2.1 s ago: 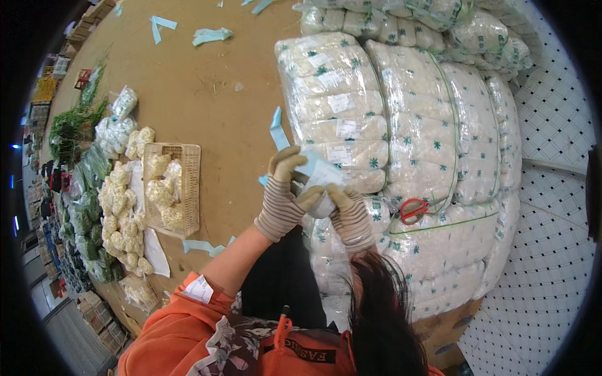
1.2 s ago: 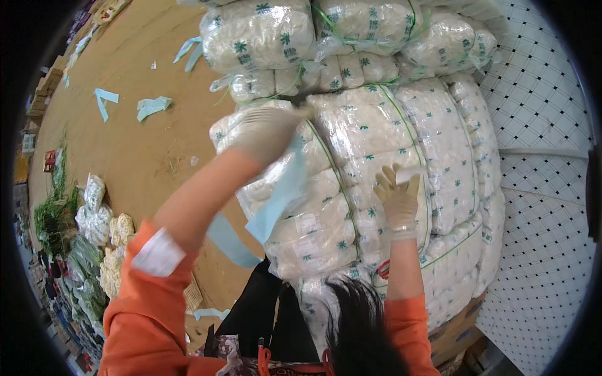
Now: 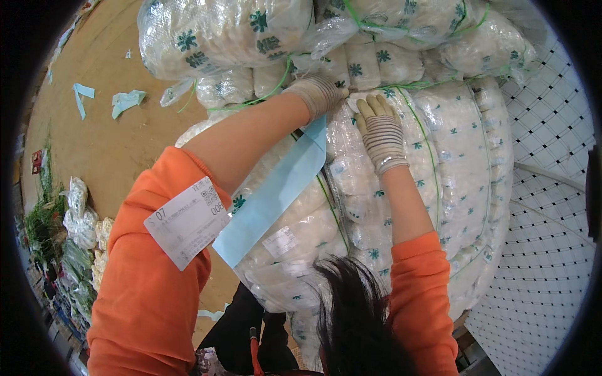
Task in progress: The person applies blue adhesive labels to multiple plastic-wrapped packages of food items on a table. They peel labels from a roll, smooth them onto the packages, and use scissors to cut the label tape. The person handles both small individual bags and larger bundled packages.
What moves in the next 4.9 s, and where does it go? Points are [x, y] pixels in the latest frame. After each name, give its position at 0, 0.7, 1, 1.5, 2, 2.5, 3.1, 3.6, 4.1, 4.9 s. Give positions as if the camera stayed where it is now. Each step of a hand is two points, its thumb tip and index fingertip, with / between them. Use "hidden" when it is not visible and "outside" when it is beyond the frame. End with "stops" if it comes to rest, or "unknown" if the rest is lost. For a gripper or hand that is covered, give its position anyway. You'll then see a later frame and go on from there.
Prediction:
long blue label backing strip: [275, 191] [307, 198] [306, 193] [280, 219] [264, 228] [305, 215] [288, 205] [284, 206] [283, 188] [289, 223]
white printed label: hidden [326, 180] [327, 183] [449, 149] [397, 129] [382, 136] stops
white printed label: hidden hidden hidden hidden hidden [340, 164] [352, 216] [415, 159] [387, 162] [398, 173]
left hand: [346, 101]/[332, 96] [318, 200]/[311, 160] [304, 220]/[313, 204] [303, 186]/[327, 146] [313, 172]/[329, 159] [334, 164]/[329, 121] [329, 234]/[334, 223] [351, 202]/[365, 185] [326, 200]/[339, 180] [333, 260]/[340, 249]
right hand: [356, 117]/[360, 100] [334, 200]/[331, 212] [344, 199]/[353, 188] [442, 152]/[422, 138] [401, 126]/[404, 114] [366, 178]/[370, 164] [359, 220]/[362, 211] [410, 165]/[404, 151] [388, 170]/[392, 153] [377, 249]/[383, 238]

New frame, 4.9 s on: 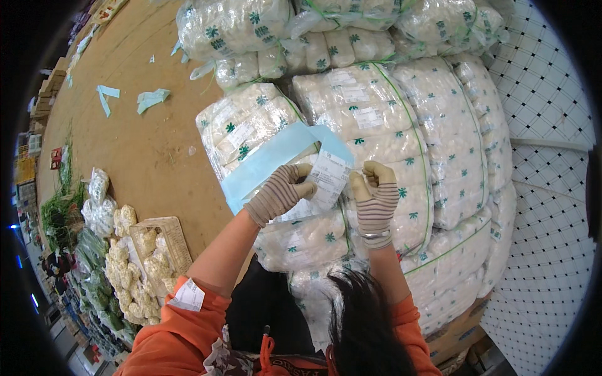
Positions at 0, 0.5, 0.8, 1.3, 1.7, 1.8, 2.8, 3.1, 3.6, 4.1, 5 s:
long blue label backing strip: [277, 155] [315, 163] [283, 171] [280, 159] [303, 170] [305, 170] [257, 183] [262, 180] [285, 178] [291, 179] [282, 182]
white printed label: [330, 171] [438, 171] [390, 142] [376, 146] stops
white printed label: hidden hidden hidden hidden [352, 195] [350, 197] [394, 163] [390, 170] stops
white printed label: hidden hidden hidden hidden hidden hidden hidden hidden [370, 233] [360, 243] [400, 205]
left hand: [316, 189]/[323, 183] [309, 174]/[317, 157] [340, 173]/[355, 159] [326, 171]/[335, 155] [339, 207]/[343, 182] [333, 216]/[340, 194] [342, 197]/[354, 186] [332, 207]/[342, 194] [357, 218]/[358, 192] [339, 244]/[349, 231] [340, 243]/[355, 222]
right hand: [353, 174]/[358, 166] [434, 174]/[419, 164] [386, 146]/[387, 132] [370, 166]/[373, 148] [360, 203]/[351, 205] [362, 203]/[353, 206] [390, 166]/[394, 153] [390, 176]/[394, 162] [369, 229]/[362, 219] [356, 240]/[362, 222] [387, 208]/[391, 192]

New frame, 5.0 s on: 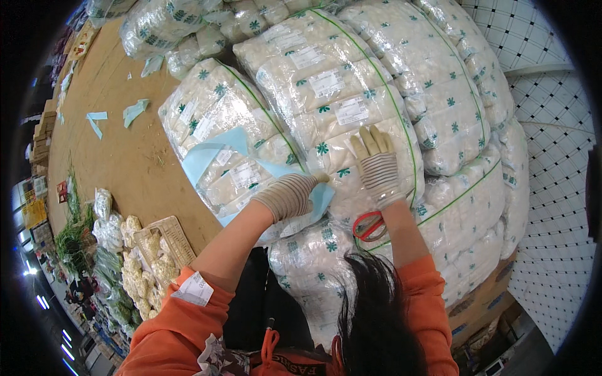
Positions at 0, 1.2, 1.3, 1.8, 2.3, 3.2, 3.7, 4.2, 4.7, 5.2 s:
long blue label backing strip: [226, 146] [238, 164] [249, 163] [248, 158] [243, 158] [234, 160] [247, 150] [244, 152] [243, 150] [235, 154]
red-handled scissors: [373, 225] [373, 225] [373, 225] [373, 225] [373, 225] [373, 225] [373, 225] [373, 225] [373, 225] [355, 237]
white printed label: hidden [433, 205] [430, 194] [380, 161] [362, 168] stops
white printed label: hidden hidden hidden hidden [338, 206] [419, 225] [383, 230] [375, 217] [367, 204] [366, 201]
left hand: [304, 203]/[320, 177] [275, 232]/[289, 204] [305, 225]/[320, 193] [324, 221]/[330, 200] [326, 216]/[327, 177] [268, 232]/[276, 210] [351, 215]/[354, 193] [350, 238]/[354, 222] [355, 239]/[357, 226] [339, 232]/[348, 213]
right hand: [357, 156]/[357, 134] [416, 203]/[418, 195] [417, 196]/[416, 185] [374, 172]/[379, 153] [342, 231]/[345, 216] [415, 221]/[415, 208] [380, 218]/[385, 185] [390, 212]/[396, 194] [368, 214]/[366, 196] [352, 243]/[364, 225]

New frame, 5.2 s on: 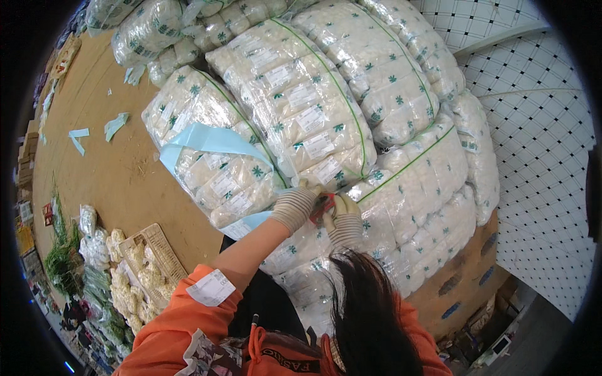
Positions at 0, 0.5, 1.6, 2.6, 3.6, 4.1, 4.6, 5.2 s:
long blue label backing strip: [214, 139] [207, 138] [213, 119] [356, 172] [328, 164] [331, 164] [361, 218] [356, 210]
red-handled scissors: [324, 204] [325, 219] [401, 94] stops
white printed label: hidden hidden [265, 120] [382, 262] [419, 224] [405, 210] stops
left hand: [309, 203]/[316, 186] [210, 210]/[207, 176] [250, 157]/[260, 149] [378, 207]/[393, 218] [353, 195]/[360, 198] [356, 196]/[366, 202] [392, 200]/[393, 187] [328, 230]/[331, 228]
right hand: [323, 215]/[333, 197] [315, 223]/[319, 221] [286, 128]/[285, 140] [386, 266]/[371, 251] [415, 222]/[421, 219] [368, 211]/[382, 206] [364, 225]/[357, 220] [381, 238]/[390, 234]

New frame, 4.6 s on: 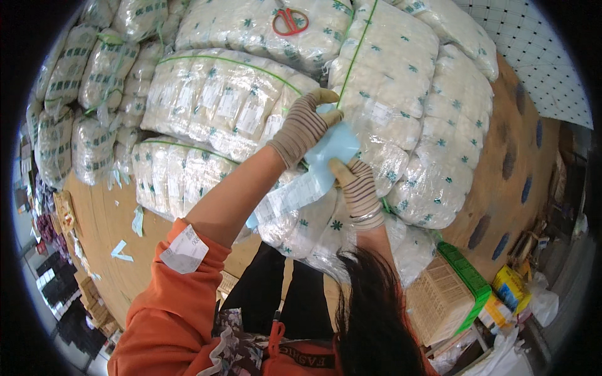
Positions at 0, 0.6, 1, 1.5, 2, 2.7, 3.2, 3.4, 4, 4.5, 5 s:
long blue label backing strip: [325, 155] [321, 149] [294, 168] [306, 135] [287, 196] [313, 185] [288, 184] [279, 184] [291, 206] [306, 209] [317, 212]
white printed label: [318, 179] [322, 172] [325, 191] [416, 159] [372, 133] [363, 141] stops
white printed label: hidden hidden hidden hidden hidden [330, 171] [322, 199] [385, 200] [362, 206] [372, 214] [346, 202]
left hand: [340, 114]/[335, 100] [307, 188]/[312, 184] [296, 198]/[294, 196] [346, 161]/[374, 150] [328, 154]/[335, 150] [318, 182]/[316, 162] [311, 207]/[315, 199] [274, 193]/[279, 173] [337, 169]/[340, 163] [324, 183]/[325, 179] [327, 184]/[331, 179]
right hand: [333, 159]/[328, 159] [357, 161]/[369, 149] [334, 192]/[336, 180] [421, 161]/[410, 155] [366, 139]/[369, 126] [330, 184]/[324, 187] [333, 200]/[335, 192] [383, 200]/[385, 192] [373, 207]/[393, 189] [365, 211]/[375, 181] [345, 173]/[348, 172]

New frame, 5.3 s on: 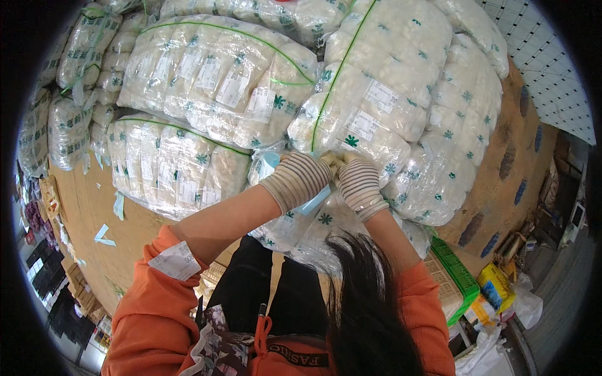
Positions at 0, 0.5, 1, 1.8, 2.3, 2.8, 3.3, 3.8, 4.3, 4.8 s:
long blue label backing strip: [309, 202] [300, 194] [302, 173] [291, 162] [300, 131] [296, 124] [325, 128] [312, 149] [313, 117] [310, 110]
white printed label: hidden hidden [325, 155] [410, 133] [449, 61] [389, 64] stops
white printed label: hidden hidden hidden hidden hidden hidden [357, 78] [351, 100] [446, 75] [389, 41]
left hand: [319, 174]/[324, 165] [312, 158]/[321, 149] [310, 174]/[306, 155] [279, 159]/[291, 139] [349, 59]/[350, 59] [322, 60]/[336, 53] [338, 117]/[338, 98] [336, 131]/[343, 119] [350, 39]/[358, 40] [330, 37]/[344, 36]
right hand: [338, 171]/[339, 168] [352, 154]/[350, 151] [335, 159]/[327, 165] [394, 140]/[396, 135] [446, 64]/[435, 62] [374, 78]/[378, 62] [355, 114]/[344, 121] [352, 116]/[355, 107] [453, 85]/[441, 80] [373, 53]/[377, 44]

